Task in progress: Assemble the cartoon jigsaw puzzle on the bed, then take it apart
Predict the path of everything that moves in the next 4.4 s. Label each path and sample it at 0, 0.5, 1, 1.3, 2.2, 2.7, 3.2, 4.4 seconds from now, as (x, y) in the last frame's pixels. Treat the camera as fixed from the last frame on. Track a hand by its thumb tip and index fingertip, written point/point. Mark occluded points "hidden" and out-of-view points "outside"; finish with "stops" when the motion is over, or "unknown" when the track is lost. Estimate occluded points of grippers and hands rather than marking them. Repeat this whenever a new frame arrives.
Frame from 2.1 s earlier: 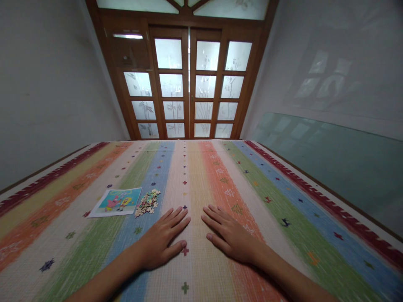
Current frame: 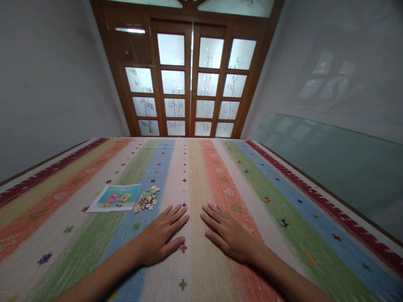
pile of jigsaw pieces: (147, 199) (147, 199) (147, 199) (147, 199) (152, 197) hidden hidden (160, 206)
left hand: (183, 241)/(192, 215) (183, 240)/(192, 216) (183, 240)/(192, 215) (182, 239)/(191, 217) (162, 198)/(159, 187) (164, 199)/(162, 190) (171, 206)/(171, 195) (170, 207)/(170, 194)

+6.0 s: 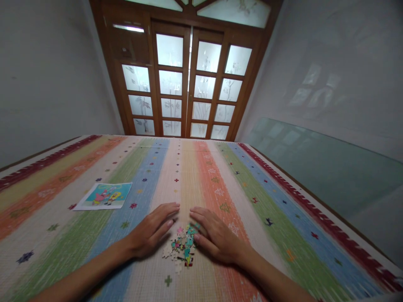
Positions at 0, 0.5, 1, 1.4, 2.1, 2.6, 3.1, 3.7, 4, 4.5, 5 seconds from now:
green jigsaw piece: hidden hidden hidden hidden hidden hidden hidden hidden (171, 234) (162, 205) hidden
left hand: (170, 223)/(181, 211) (170, 233)/(177, 229) (173, 230)/(171, 238) (153, 198)/(152, 203) (154, 205)/(157, 202) (168, 252)/(170, 249) (170, 228)/(176, 228) (165, 236)/(176, 222) (169, 236)/(175, 235) (159, 204)/(158, 210) (153, 203)/(157, 201)
right hand: (196, 238)/(189, 217) (193, 246)/(183, 230) (192, 247)/(186, 239) (192, 244)/(186, 240) (192, 244)/(186, 239) (193, 245)/(185, 237) (191, 249)/(184, 242) (192, 250)/(185, 240) (192, 247)/(187, 240) stops

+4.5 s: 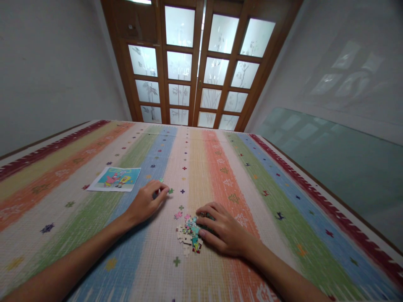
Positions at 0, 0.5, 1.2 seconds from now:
left hand: (167, 190)/(166, 196) (161, 189)/(165, 187) (163, 189)/(166, 180)
right hand: (201, 233)/(195, 227) (201, 232)/(195, 227) (197, 244)/(188, 230)

